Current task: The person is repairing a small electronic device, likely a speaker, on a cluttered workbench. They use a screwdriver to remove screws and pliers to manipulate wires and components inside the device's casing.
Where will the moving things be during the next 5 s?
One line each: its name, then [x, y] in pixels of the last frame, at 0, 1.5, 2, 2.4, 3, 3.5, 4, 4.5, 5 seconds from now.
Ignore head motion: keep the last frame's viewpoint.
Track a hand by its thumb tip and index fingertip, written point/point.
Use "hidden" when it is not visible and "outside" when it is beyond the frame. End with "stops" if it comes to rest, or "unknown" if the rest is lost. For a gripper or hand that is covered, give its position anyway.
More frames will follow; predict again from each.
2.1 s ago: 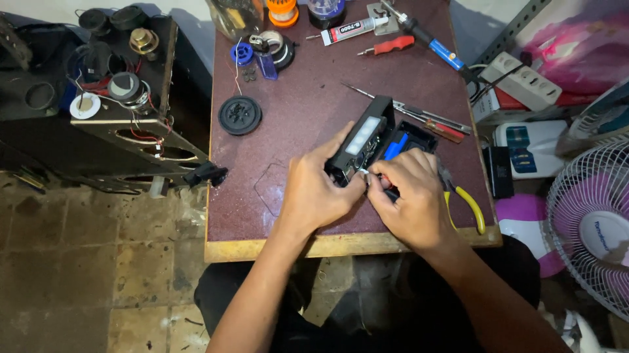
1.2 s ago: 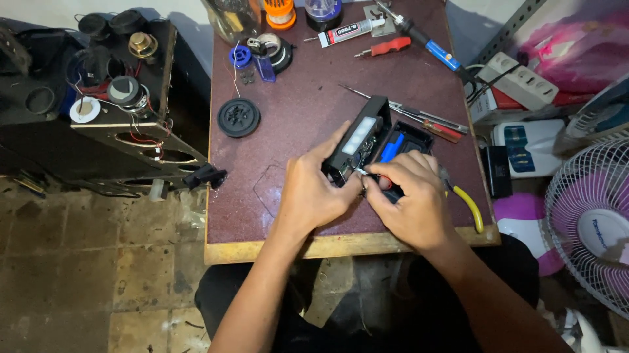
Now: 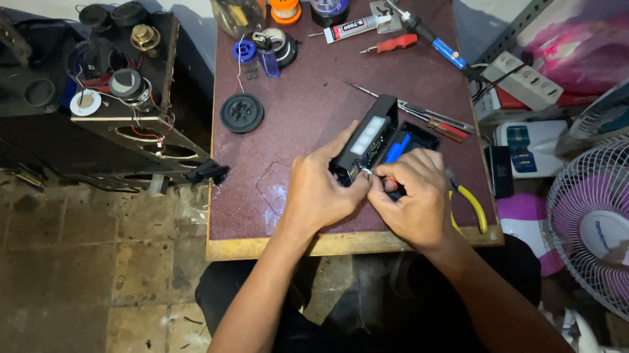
black speaker casing with display and circuit board: [365, 139] [380, 138] [381, 143] [377, 146] [381, 152] [381, 150] [379, 151] [375, 144] [382, 143]
left hand: [364, 177]/[360, 121] [362, 170]/[368, 123] [365, 173]/[362, 127] [364, 176]/[361, 134] [366, 183]/[360, 142] [366, 183]/[360, 142] [366, 187]/[360, 145] [362, 176]/[355, 135] [364, 175]/[358, 132]
right hand: [373, 172]/[376, 173] [378, 182]/[381, 172] [372, 188]/[374, 181] [371, 190]/[372, 183] [371, 191]/[371, 187] [370, 190]/[371, 188] [369, 192]/[369, 188] [371, 189]/[374, 183] [371, 182]/[377, 176]

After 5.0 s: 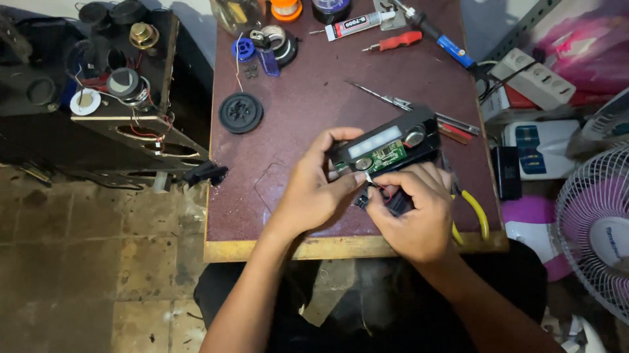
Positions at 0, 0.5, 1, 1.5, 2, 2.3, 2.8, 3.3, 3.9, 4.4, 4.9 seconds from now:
right hand: [371, 186]/[376, 181] [379, 184]/[379, 181] [389, 181]/[381, 175] [383, 179]/[377, 173] [381, 178]/[376, 177] [378, 179]/[376, 183] [382, 174]/[375, 174] [382, 178]/[374, 172] [407, 189]/[400, 181] [426, 177]/[432, 159] [421, 136]/[413, 104]

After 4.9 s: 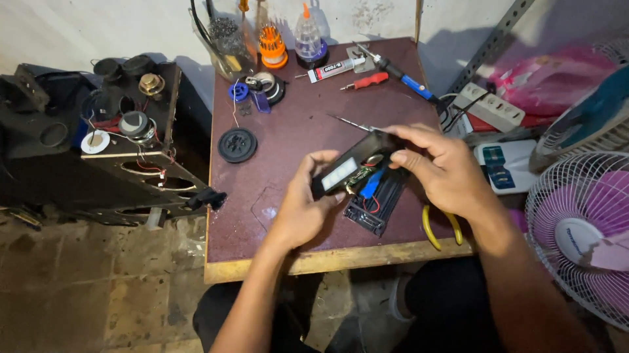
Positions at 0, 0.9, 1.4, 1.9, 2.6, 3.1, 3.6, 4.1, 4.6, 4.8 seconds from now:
black speaker casing with display and circuit board: [356, 167] [318, 198] [317, 215] [324, 222] [333, 217] [329, 214] stops
left hand: [347, 197]/[337, 155] [337, 231]/[337, 181] [347, 236]/[335, 184] [343, 246]/[341, 185] [345, 233]/[344, 182] [342, 232]/[343, 178] [343, 231]/[345, 178] [343, 234]/[342, 177] [341, 228]/[343, 177] [342, 234]/[343, 178]
right hand: [392, 154]/[384, 129] [361, 192]/[357, 180] [355, 201]/[352, 195] [355, 200]/[352, 198] [354, 192]/[359, 198] [362, 190]/[361, 193] [354, 197]/[365, 198] stops

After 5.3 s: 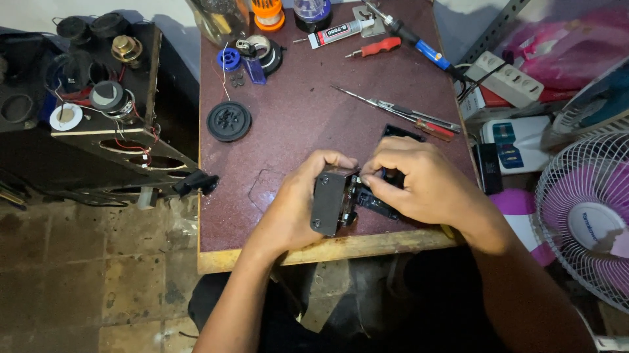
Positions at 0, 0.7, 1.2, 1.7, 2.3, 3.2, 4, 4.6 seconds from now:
right hand: [363, 179]/[372, 180] [367, 177]/[380, 184] [372, 172]/[380, 178] [370, 175]/[371, 170] [369, 185]/[369, 186] [364, 176]/[375, 184] [369, 175]/[381, 179] [377, 175]/[378, 180]

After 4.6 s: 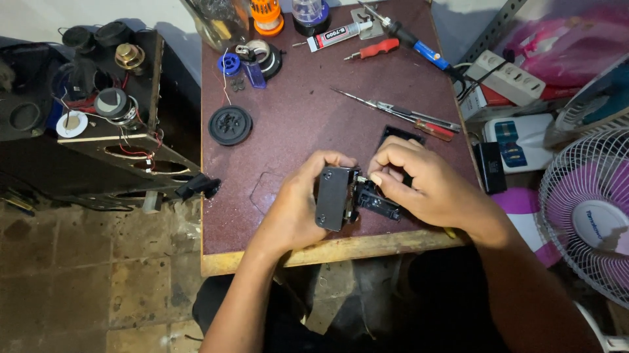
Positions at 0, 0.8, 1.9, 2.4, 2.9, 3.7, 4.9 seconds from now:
right hand: [376, 176]/[378, 181] [425, 94]/[425, 106] [367, 185]/[372, 181] [368, 177]/[379, 181] [376, 179]/[378, 173] [364, 183]/[381, 179] [368, 181]/[376, 182]

